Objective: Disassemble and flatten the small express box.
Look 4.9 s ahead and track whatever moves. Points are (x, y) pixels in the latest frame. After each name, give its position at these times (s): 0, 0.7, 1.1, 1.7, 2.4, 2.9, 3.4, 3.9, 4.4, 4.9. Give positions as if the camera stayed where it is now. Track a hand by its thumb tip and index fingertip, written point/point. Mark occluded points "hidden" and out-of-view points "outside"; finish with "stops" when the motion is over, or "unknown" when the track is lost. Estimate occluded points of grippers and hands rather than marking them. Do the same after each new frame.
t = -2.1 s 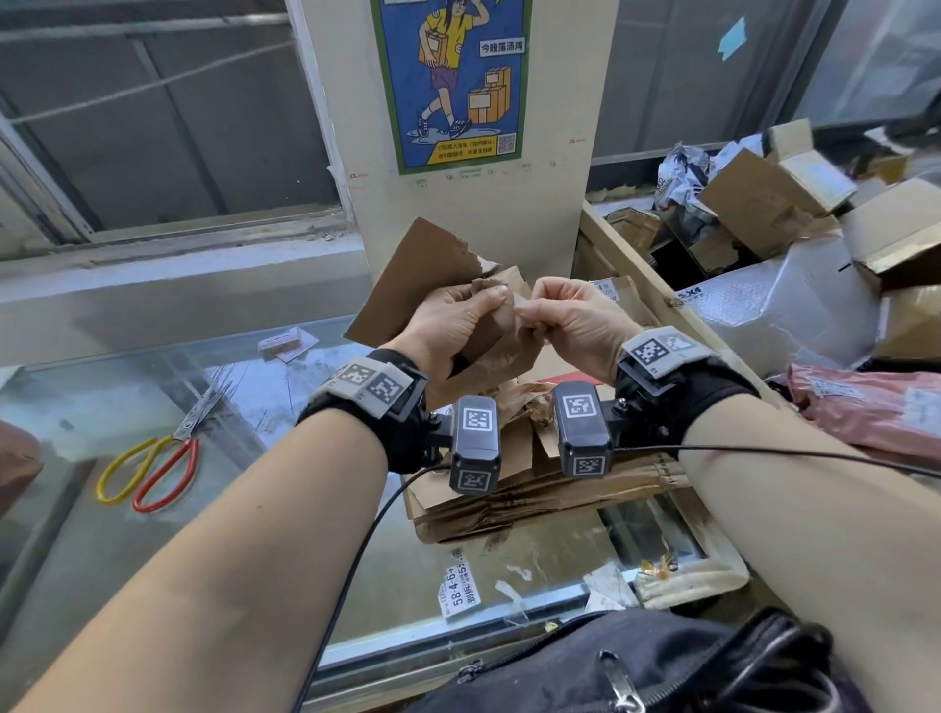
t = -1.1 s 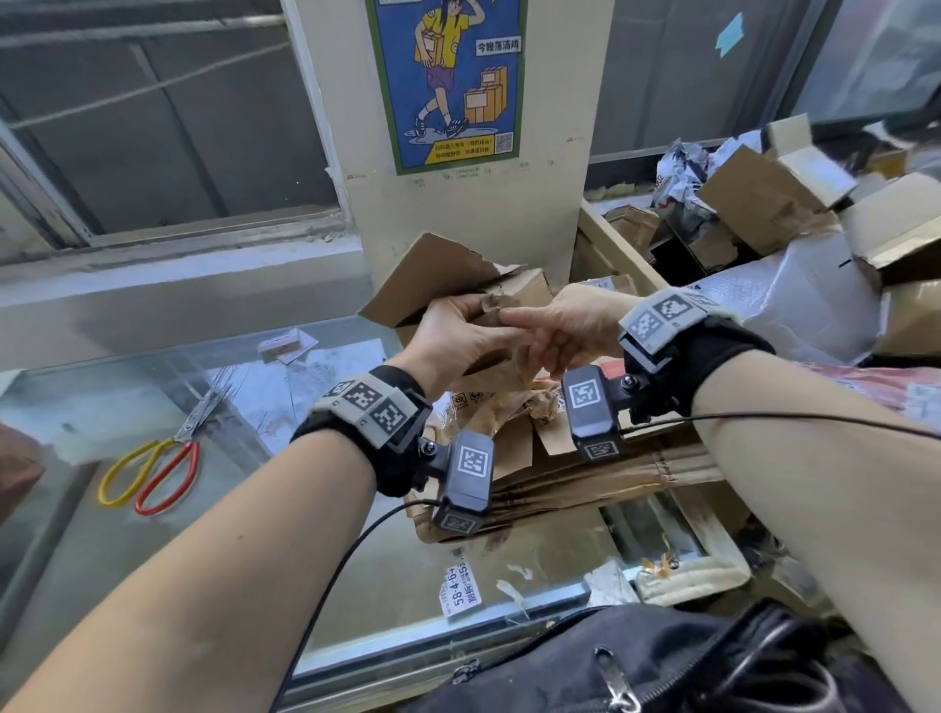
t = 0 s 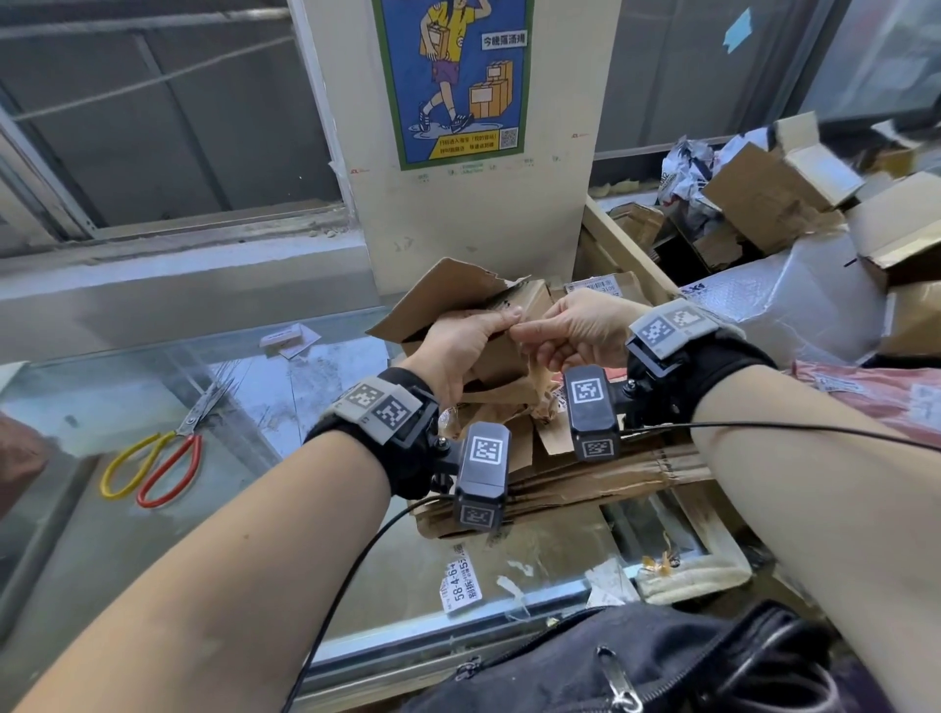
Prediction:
small brown cardboard box: (478, 335) (478, 332) (478, 334) (486, 331) (503, 337) (515, 355) (516, 357) (508, 357) (503, 361) (517, 369)
left hand: (527, 313)/(516, 328) (521, 302)/(513, 317) (519, 302)/(515, 316) (503, 285)/(490, 272) (522, 317)/(476, 255) (534, 340)/(498, 289) (541, 317)/(499, 292) (531, 330)/(500, 299) (497, 336)/(482, 314) (554, 356)/(529, 287)
right hand: (509, 333)/(526, 354) (503, 356)/(541, 349) (517, 347)/(527, 348) (519, 337)/(528, 342) (524, 300)/(540, 304) (551, 323)/(570, 316) (518, 361)/(544, 325) (517, 337)/(548, 341) (518, 322)/(539, 331) (537, 305)/(548, 325)

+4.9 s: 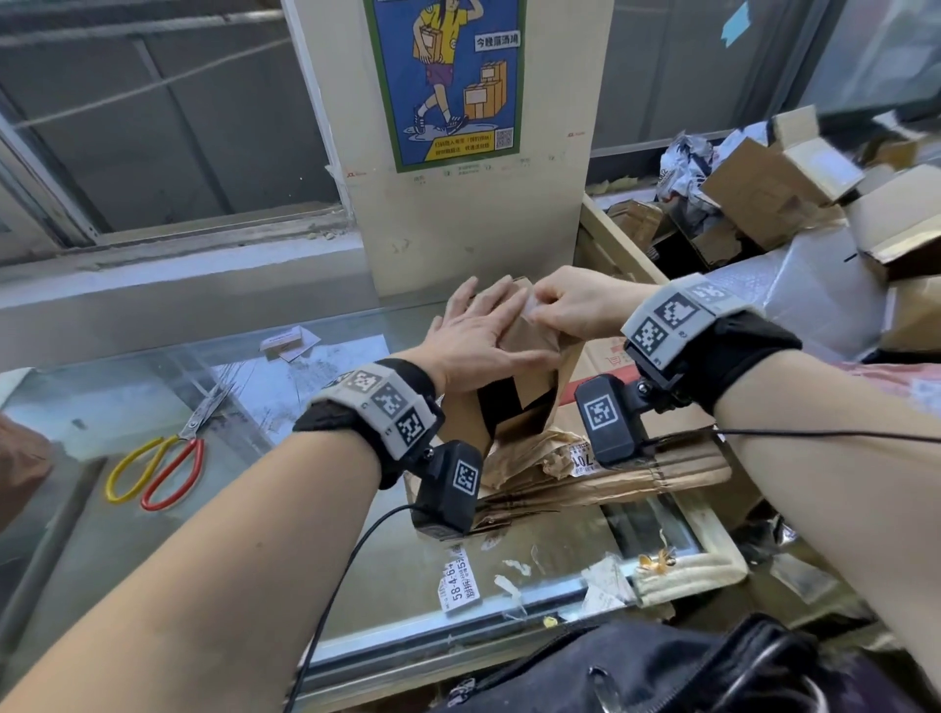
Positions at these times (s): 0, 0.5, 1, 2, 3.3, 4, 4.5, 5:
small brown cardboard box: (512, 370) (512, 376) (506, 370) (502, 355) (535, 332) (533, 320) (499, 313) (502, 349)
left hand: (548, 357)/(524, 288) (546, 364)/(520, 285) (539, 360)/(512, 284) (524, 333)/(476, 279) (515, 364)/(485, 247) (497, 253)/(484, 260) (423, 231)/(432, 297) (431, 288)/(457, 320)
right hand: (531, 307)/(542, 326) (542, 308)/(557, 328) (554, 300)/(567, 326) (571, 269)/(582, 290) (574, 290)/(572, 311) (545, 322)/(623, 271) (597, 300)/(588, 255) (547, 329)/(548, 298)

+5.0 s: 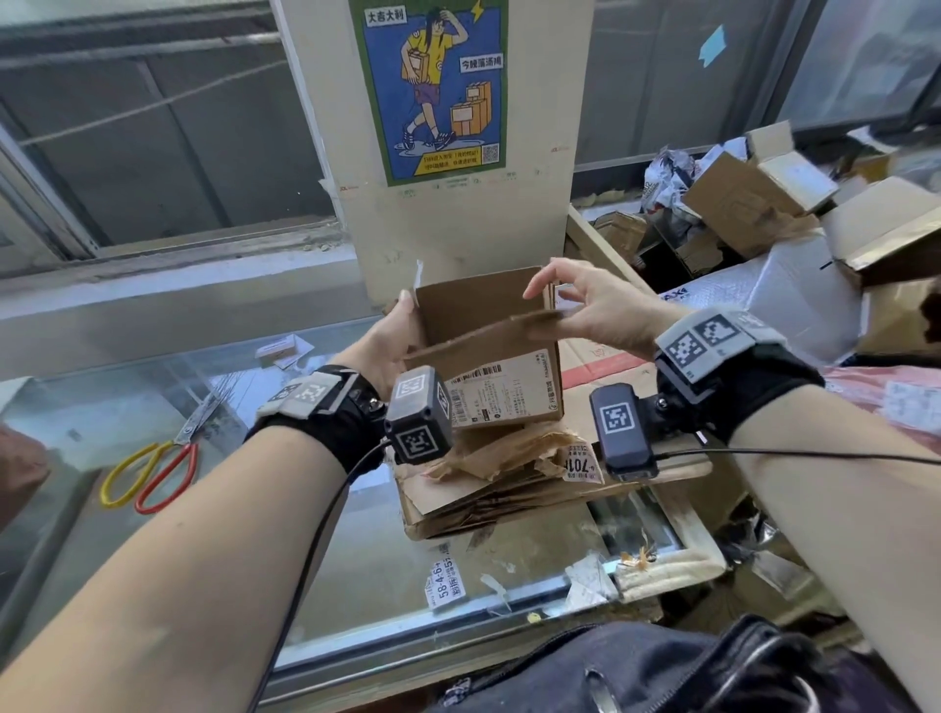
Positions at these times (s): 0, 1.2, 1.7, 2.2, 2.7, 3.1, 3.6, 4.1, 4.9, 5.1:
small brown cardboard box: (485, 353) (498, 313) (490, 328) (486, 304) (528, 295) (514, 308) (503, 355) stops
left hand: (418, 295)/(443, 326) (447, 298)/(450, 330) (434, 316)/(444, 347) (420, 296)/(450, 334) (453, 283)/(465, 318) (513, 273)/(484, 239) (512, 331)/(483, 289) (535, 352)/(538, 298) (545, 357)/(517, 307) (542, 349)/(513, 304)
right hand: (526, 332)/(527, 303) (554, 284)/(562, 260) (545, 295)/(545, 261) (546, 279)/(529, 262) (586, 262)/(574, 279) (585, 308)/(566, 307) (534, 283)/(535, 292) (518, 336)/(535, 288) (527, 339)/(530, 289) (540, 311)/(528, 299)

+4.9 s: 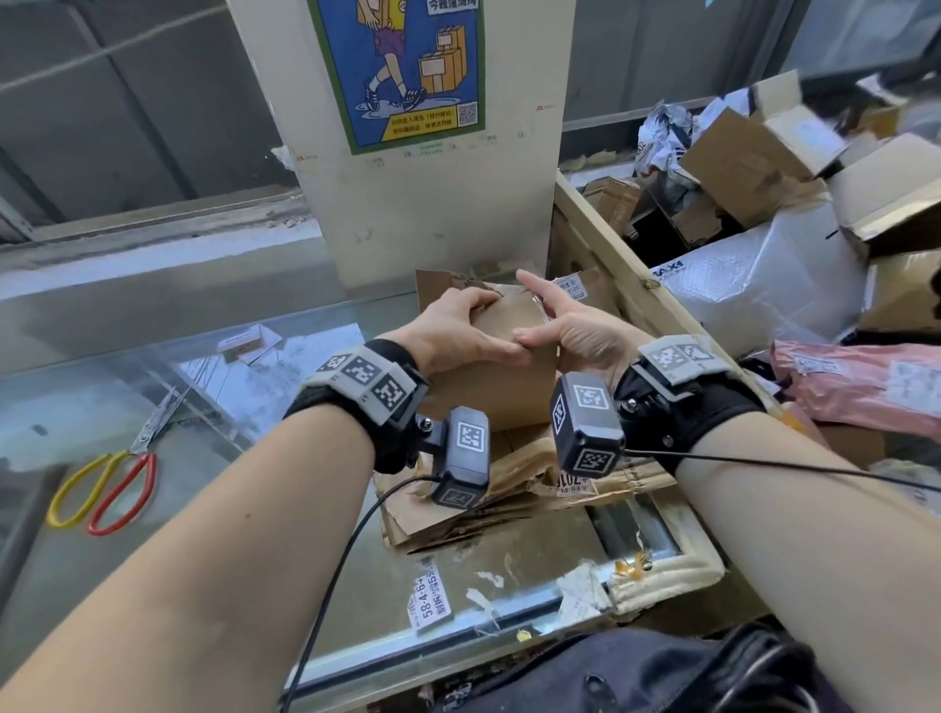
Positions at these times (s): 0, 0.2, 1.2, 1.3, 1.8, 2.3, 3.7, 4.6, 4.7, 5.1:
small brown cardboard box: (496, 360) (489, 361) (495, 364) (496, 365) (500, 367) (497, 368) (494, 366) (501, 371) (501, 372) (509, 373)
left hand: (532, 357)/(500, 297) (529, 348)/(496, 293) (539, 363)/(505, 297) (541, 366)/(505, 300) (540, 367)/(504, 300) (539, 366)/(502, 298) (535, 355)/(491, 289) (542, 363)/(515, 294) (543, 363)/(514, 295) (546, 375)/(516, 297)
right hand: (511, 338)/(514, 277) (526, 305)/(512, 289) (539, 307)/(544, 300) (540, 308)/(546, 303) (539, 302)/(539, 305) (534, 298)/(523, 288) (524, 287)/(508, 284) (538, 291)/(531, 295) (538, 288)/(531, 293) (546, 307)/(538, 320)

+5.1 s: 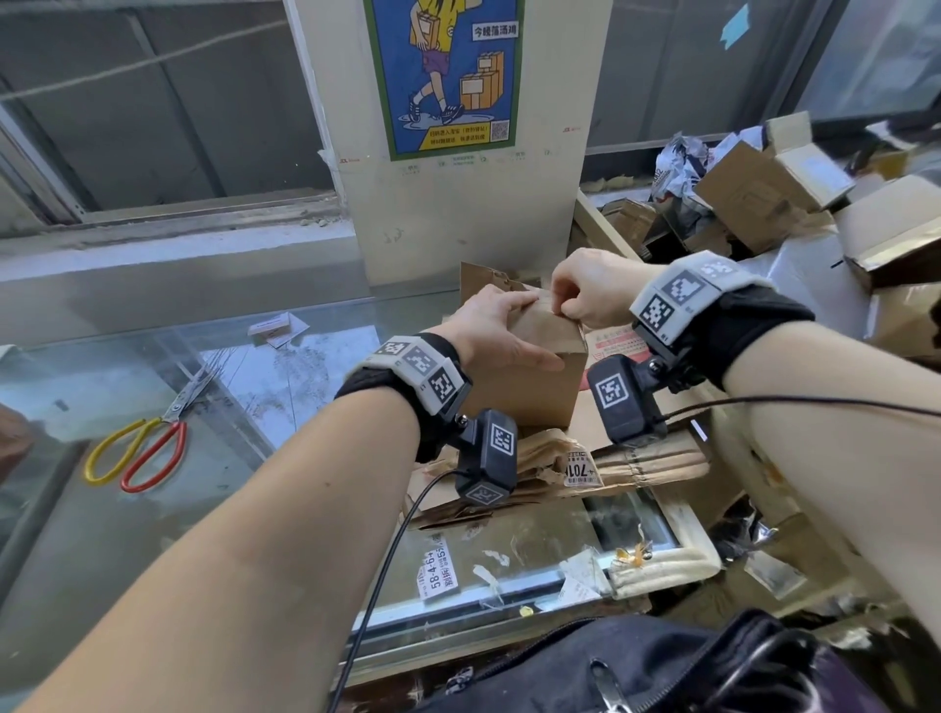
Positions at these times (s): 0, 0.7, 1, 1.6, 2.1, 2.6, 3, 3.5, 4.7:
small brown cardboard box: (528, 362) (520, 361) (524, 363) (520, 354) (527, 362) (522, 359) (526, 360) (519, 356) (513, 346)
left hand: (563, 363)/(537, 294) (559, 354)/(528, 292) (560, 358)/(533, 294) (559, 349)/(531, 290) (560, 359)/(542, 300) (556, 350)/(539, 295) (559, 355)/(544, 297) (552, 342)/(536, 295) (550, 329)/(524, 284)
right hand: (566, 302)/(558, 314) (552, 291)/(532, 293) (547, 292)/(535, 289) (549, 292)/(532, 291) (551, 319)/(544, 311) (550, 295)/(543, 302) (546, 302)/(542, 314) (529, 298)/(527, 304) (535, 277)/(534, 286)

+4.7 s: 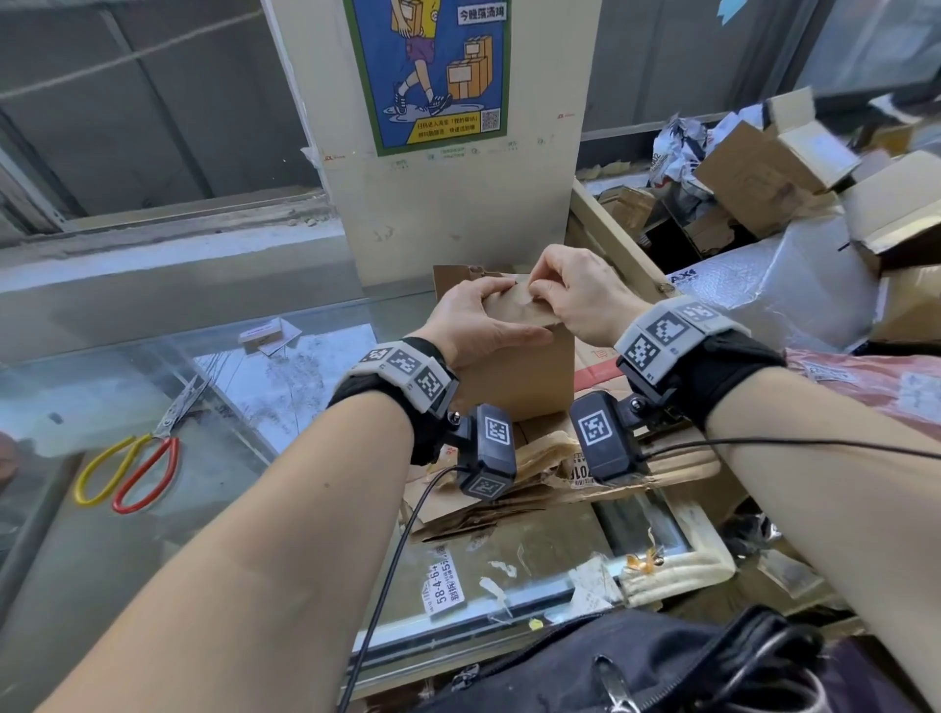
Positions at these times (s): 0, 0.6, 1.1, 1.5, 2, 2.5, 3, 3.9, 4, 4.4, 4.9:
left hand: (550, 331)/(521, 283) (547, 328)/(522, 278) (547, 328)/(516, 278) (545, 329)/(515, 279) (545, 330)/(513, 280) (546, 330)/(514, 281) (553, 339)/(518, 288) (578, 303)/(550, 279) (591, 317)/(564, 283) (601, 329)/(562, 286) (581, 326)/(543, 279)
right hand: (533, 277)/(532, 287) (547, 271)/(541, 284) (559, 273)/(553, 277) (568, 269)/(565, 272) (579, 268)/(580, 270) (593, 277)/(579, 279) (603, 293)/(594, 297) (561, 292)/(539, 285) (578, 300)/(553, 281) (576, 330)/(559, 283) (578, 304)/(576, 305)

